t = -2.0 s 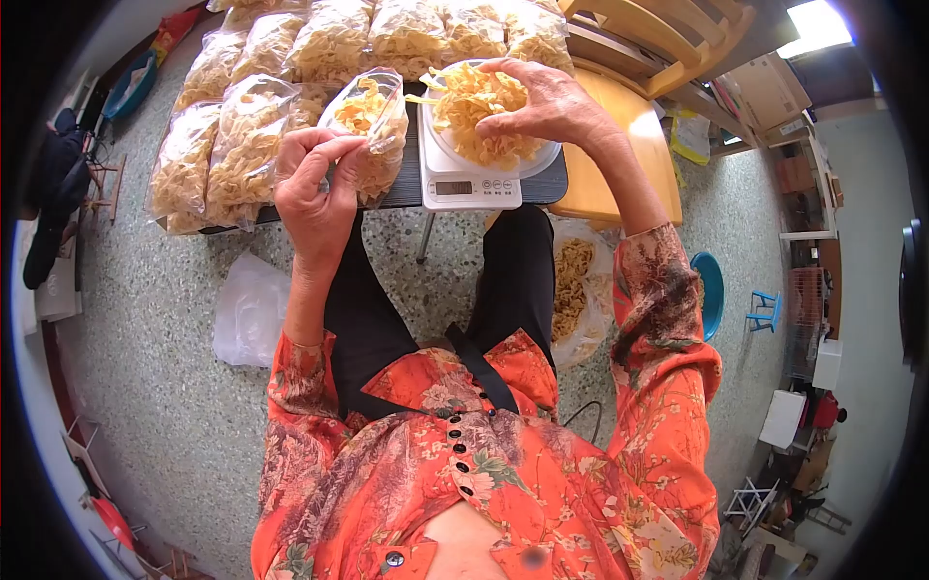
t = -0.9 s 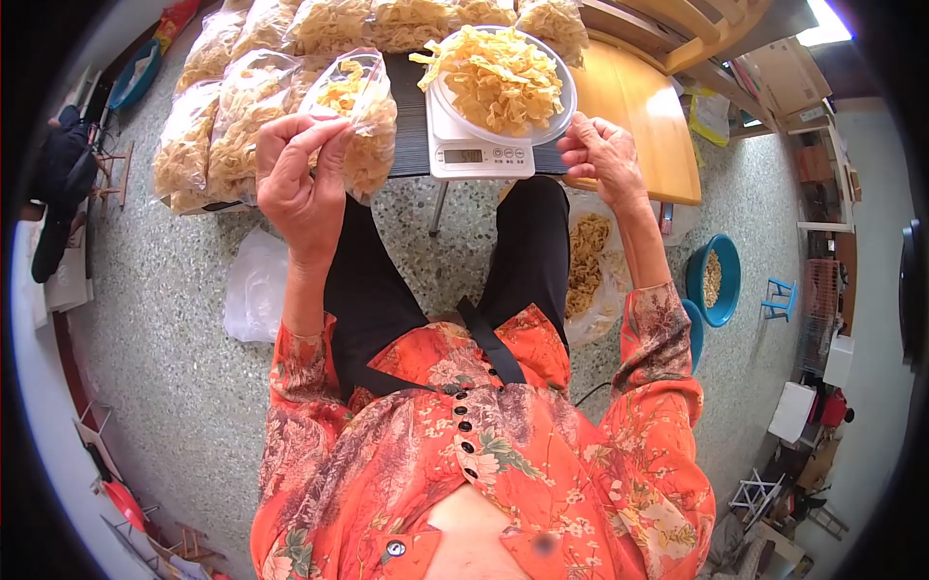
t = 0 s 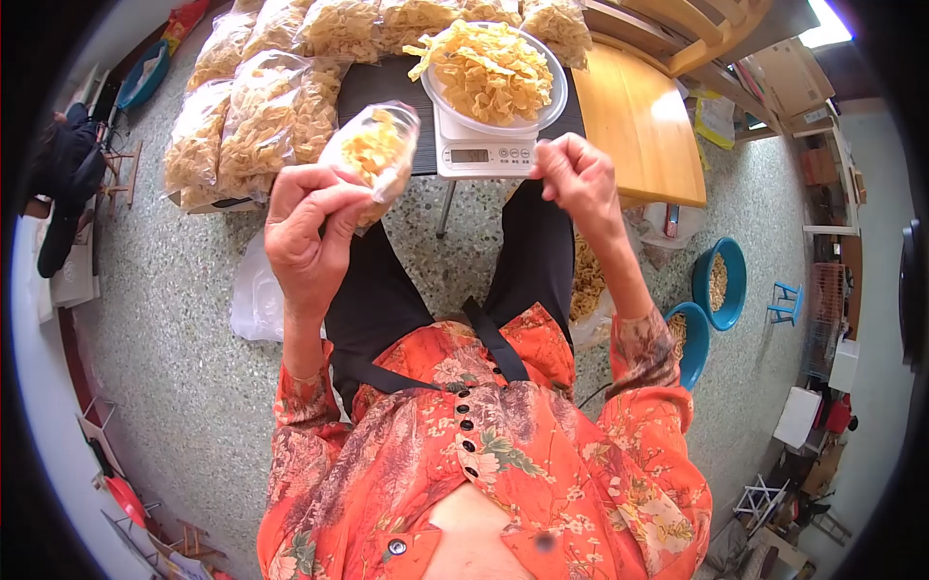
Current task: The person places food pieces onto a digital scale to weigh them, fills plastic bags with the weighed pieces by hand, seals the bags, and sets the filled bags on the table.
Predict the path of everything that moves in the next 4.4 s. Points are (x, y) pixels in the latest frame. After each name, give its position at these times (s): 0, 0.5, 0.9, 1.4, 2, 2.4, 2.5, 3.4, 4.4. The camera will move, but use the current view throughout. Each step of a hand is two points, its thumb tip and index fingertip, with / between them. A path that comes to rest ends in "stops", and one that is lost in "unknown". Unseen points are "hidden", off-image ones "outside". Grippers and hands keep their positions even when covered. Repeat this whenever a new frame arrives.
clear zip bag of yellow food strips: (372, 157) (423, 227) (409, 217) (364, 148) (366, 138) stops
handful of yellow food strips: hidden hidden hidden hidden hidden hidden hidden (457, 45) (604, 83)
left hand: (364, 196)/(360, 188) (414, 271)/(411, 263) (396, 247)/(392, 240) (351, 160)/(344, 150) (353, 154)/(347, 146) (354, 153)/(350, 144) stops
right hand: (537, 152)/(539, 162) (478, 254)/(471, 231) (494, 207)/(489, 199) (479, 75)/(488, 24) (492, 68)/(498, 41) (502, 61)/(498, 46) (502, 60)/(499, 47) (458, 44)/(469, 27) (620, 85)/(619, 80)

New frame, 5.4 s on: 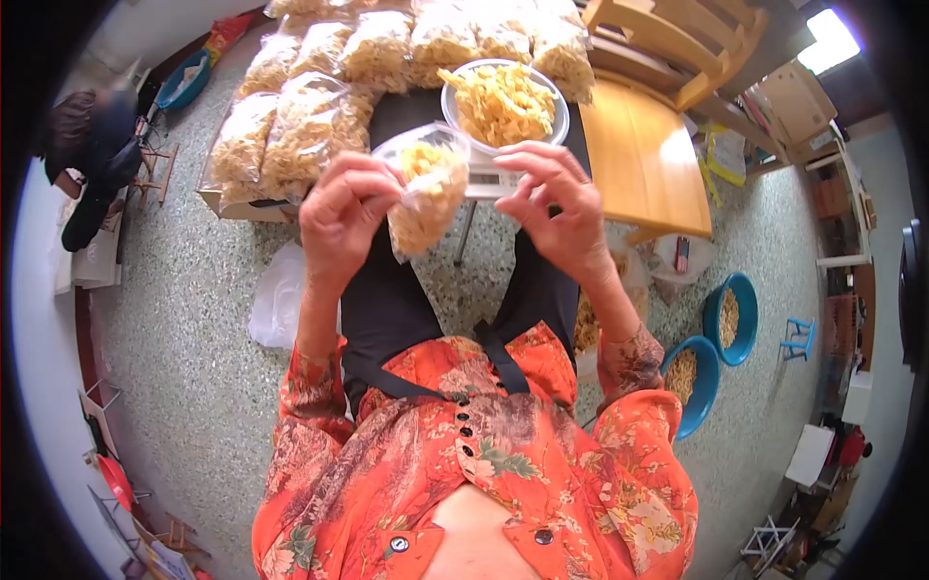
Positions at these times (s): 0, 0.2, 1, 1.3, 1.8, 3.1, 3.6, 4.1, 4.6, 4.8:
clear zip bag of yellow food strips: (424, 188) (410, 238) (413, 268) (423, 261) (424, 265) (457, 144) (451, 152) (438, 161) (397, 188) (387, 182)
left hand: (400, 197)/(396, 192) (398, 240)/(391, 230) (398, 251)/(390, 240) (406, 244)/(399, 237) (427, 239)/(421, 211) (446, 259)/(441, 139) (456, 237)/(441, 142) (456, 222)/(444, 156) (385, 179)/(381, 122) (384, 144)/(388, 134)
right hand: (504, 204)/(506, 172) (451, 225)/(455, 204) (429, 263)/(442, 254) (444, 259)/(447, 215) (434, 236)/(443, 218) (438, 171)/(454, 117) (434, 174)/(451, 115) (443, 134)/(460, 107) (410, 142)/(426, 129) (391, 136)/(410, 117)

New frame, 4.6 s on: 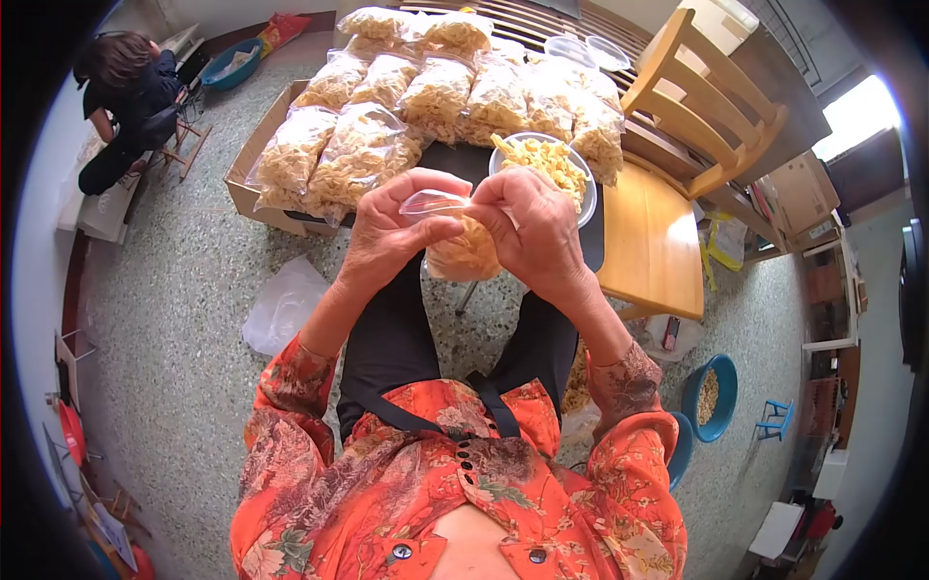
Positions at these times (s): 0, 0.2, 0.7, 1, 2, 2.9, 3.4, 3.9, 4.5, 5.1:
clear zip bag of yellow food strips: (459, 241) (450, 233) (433, 164) (419, 32) hidden (368, 35) (367, 38) (368, 36) (377, 37) (384, 49)
left hand: (454, 232)/(454, 179) (453, 199)/(457, 191) (453, 104)/(447, 92) (316, 11)/(346, 15) unknown
right hand: (477, 204)/(493, 196) (464, 195)/(482, 183) (461, 123)/(482, 119) outside unknown

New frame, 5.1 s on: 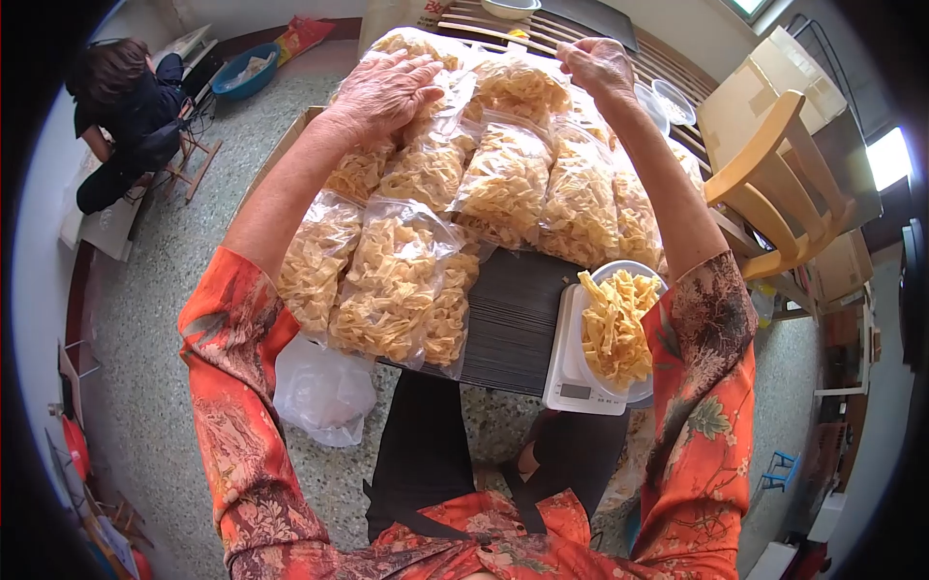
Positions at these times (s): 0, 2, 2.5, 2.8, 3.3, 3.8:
clear zip bag of yellow food strips: (428, 101) (451, 91) stops
clear zip bag of yellow food strips: (520, 84) (520, 84) (535, 88) (536, 86) stops
left hand: (442, 93)/(434, 61) (520, 56)/(526, 41) (540, 80)/(540, 55) (528, 84)/(528, 63) (526, 81)/(521, 68) (523, 87)/(532, 58)
right hand: (552, 46)/(558, 64) (590, 66)/(590, 78) (535, 76)/(552, 79) (535, 74)/(540, 75) (533, 75)/(545, 78) (535, 72)/(553, 80)

